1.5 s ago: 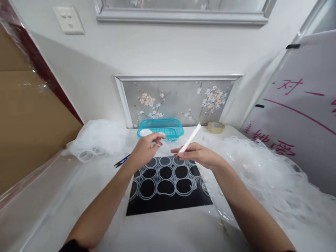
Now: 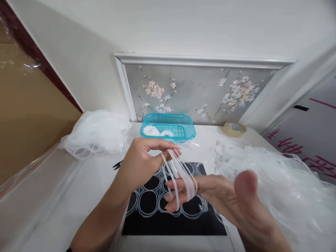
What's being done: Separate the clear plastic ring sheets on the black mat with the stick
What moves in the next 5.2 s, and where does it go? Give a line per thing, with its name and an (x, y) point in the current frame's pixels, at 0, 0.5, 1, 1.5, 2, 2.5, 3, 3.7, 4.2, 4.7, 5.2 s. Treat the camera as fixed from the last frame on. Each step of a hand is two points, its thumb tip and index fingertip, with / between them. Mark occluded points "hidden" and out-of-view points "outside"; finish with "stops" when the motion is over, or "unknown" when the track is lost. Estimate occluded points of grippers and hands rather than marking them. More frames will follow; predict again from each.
bunch of clear plastic rings: (180, 176) (176, 190) (198, 231) (203, 214) (200, 188) (201, 194) (202, 194) (190, 196) (185, 187) (183, 186) (190, 157)
left hand: (176, 150)/(181, 152) (180, 162)/(185, 163) outside/(204, 251) (201, 222)/(216, 226) (215, 217)/(211, 216) (220, 242)/(222, 227) (214, 235)/(205, 235) (162, 192)/(182, 195) outside/(198, 217) (173, 223)/(181, 219) (182, 200)/(186, 168)
right hand: (246, 167)/(172, 188) (246, 190)/(165, 206) unknown

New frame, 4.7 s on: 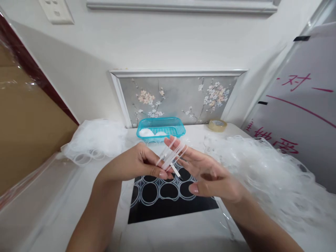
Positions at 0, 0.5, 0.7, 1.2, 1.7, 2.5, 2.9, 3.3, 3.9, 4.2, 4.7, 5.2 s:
white stick tool: (175, 169) (175, 169) (175, 169) (175, 169) (175, 169) (228, 177) (208, 186) (244, 176) (235, 203) (203, 177) (159, 164) (160, 170)
clear plastic ring sheet: (167, 183) (167, 183) (167, 183) (167, 183) (167, 183) (169, 175) (169, 177) (169, 166) (168, 185) (167, 188) (172, 190) (172, 190)
bunch of clear plastic rings: (172, 153) (181, 145) (173, 130) (161, 137) stops
left hand: (167, 177)/(172, 175) (175, 174)/(177, 153) (165, 154)/(165, 138) (140, 155)/(142, 140) (134, 150)/(136, 138) (143, 204)/(142, 199) (143, 206)/(140, 202) (130, 190)/(129, 183) (141, 242)/(142, 240) (141, 193)/(138, 191) (138, 180)/(135, 183) (137, 182)/(133, 177)
right hand: (187, 191)/(172, 142) (177, 132)/(170, 133) (173, 118)/(164, 120) (158, 137)/(160, 139) (158, 133)/(160, 137) (222, 172)/(221, 172) (200, 191)/(198, 181) (227, 172)/(229, 177) (220, 202)/(224, 207) (193, 164)/(184, 174) (144, 168)/(146, 168) (143, 174)/(145, 174)

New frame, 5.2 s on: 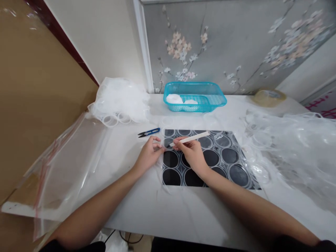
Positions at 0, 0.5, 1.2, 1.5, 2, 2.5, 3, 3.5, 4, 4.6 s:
white stick tool: (188, 139) (187, 141) (181, 158) (227, 127) (208, 140) (208, 141) (238, 119) (234, 141) (232, 140) (257, 137)
bunch of clear plastic rings: hidden hidden (171, 144) (206, 127) (186, 141) (186, 141) (220, 110) (205, 138) (205, 137) (224, 134)
left hand: (166, 148)/(160, 142) (165, 148)/(160, 143) (166, 148)/(161, 143) (165, 149)/(160, 142) (188, 167)/(187, 152) (186, 169)/(185, 155) (185, 173)/(185, 155) (211, 173)/(203, 154) (210, 163)/(203, 152) (214, 162)/(208, 150)
right hand: (175, 141)/(174, 141) (172, 143)/(172, 144) (171, 149)/(167, 150) (206, 119)/(204, 122) (189, 143)/(189, 145) (189, 143)/(189, 145) (217, 116)/(214, 117) (209, 142)/(209, 145) (208, 143)/(206, 146) (231, 137)/(231, 141)

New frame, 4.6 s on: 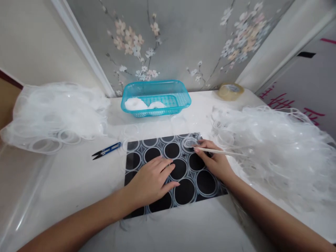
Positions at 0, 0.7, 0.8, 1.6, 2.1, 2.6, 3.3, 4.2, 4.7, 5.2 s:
white stick tool: (216, 151) (215, 146) (213, 149) (231, 142) (230, 142) (229, 142) (312, 105) (227, 137) (225, 139) (227, 124)
bunch of clear plastic rings: (190, 144) (191, 143) (191, 143) (207, 138) (205, 138) (205, 138) hidden hidden hidden hidden
left hand: (179, 184)/(175, 167) (191, 179)/(189, 160) (191, 180)/(189, 161) (187, 175)/(185, 163) (188, 175)/(185, 164) (185, 175)/(185, 164) (186, 184)/(184, 164) (205, 175)/(200, 150) (205, 177)/(199, 152) (206, 179)/(199, 153)
right hand: (197, 147)/(198, 151) (194, 147)/(192, 148) (192, 149)/(190, 151) (211, 140)/(212, 145) (208, 141)/(207, 144) (207, 141)/(206, 144) (288, 115)/(293, 115) (207, 140)/(204, 143) (207, 141)/(204, 144) (215, 127)/(212, 129)

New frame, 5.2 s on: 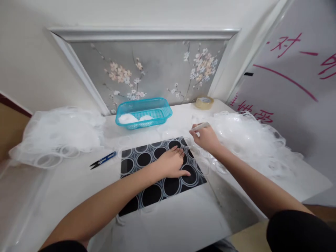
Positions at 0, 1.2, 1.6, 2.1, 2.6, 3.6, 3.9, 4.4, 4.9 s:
white stick tool: (200, 127) (198, 136) (199, 148) (198, 135) (194, 139) (191, 139) (189, 142) (189, 144) (190, 138)
bunch of clear plastic rings: hidden hidden hidden (177, 147) (177, 154) hidden hidden hidden hidden
left hand: (190, 175)/(183, 154) (184, 171)/(183, 151) (185, 172)/(183, 152) (169, 157)/(167, 141) (167, 150)/(169, 156) (166, 154)/(167, 150) (178, 178)/(175, 159) (178, 178)/(175, 160) (180, 186)/(176, 160)
right hand: (191, 130)/(190, 133) (185, 142)/(186, 143) (194, 138)/(190, 138) (186, 137)/(189, 138) (189, 143)/(190, 143) (176, 144)/(175, 145) (173, 147)/(171, 148) (174, 148)/(172, 149) (184, 137)/(181, 137)

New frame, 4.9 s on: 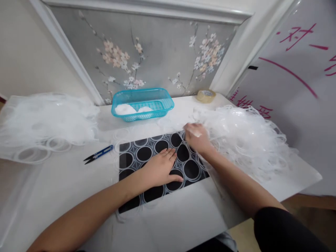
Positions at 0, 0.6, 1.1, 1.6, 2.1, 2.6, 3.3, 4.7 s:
white stick tool: (193, 132) (185, 140) (177, 145) (176, 146) (201, 117) (161, 152) (161, 154) (142, 160)
bunch of clear plastic rings: hidden (177, 145) hidden hidden hidden (142, 159) (143, 160) (126, 166)
left hand: (183, 182)/(178, 155) (167, 191)/(162, 165) (169, 192)/(162, 165) (169, 193)/(162, 164) (170, 199)/(163, 167) (158, 202)/(149, 173) (157, 200)/(149, 173) (159, 201)/(140, 176)
right hand: (187, 131)/(184, 131) (185, 135)/(187, 137) (162, 151)/(160, 152) (162, 153)/(160, 154) (183, 119)/(181, 121) (145, 162)/(144, 166) (145, 163)/(144, 166) (126, 172)/(126, 176)

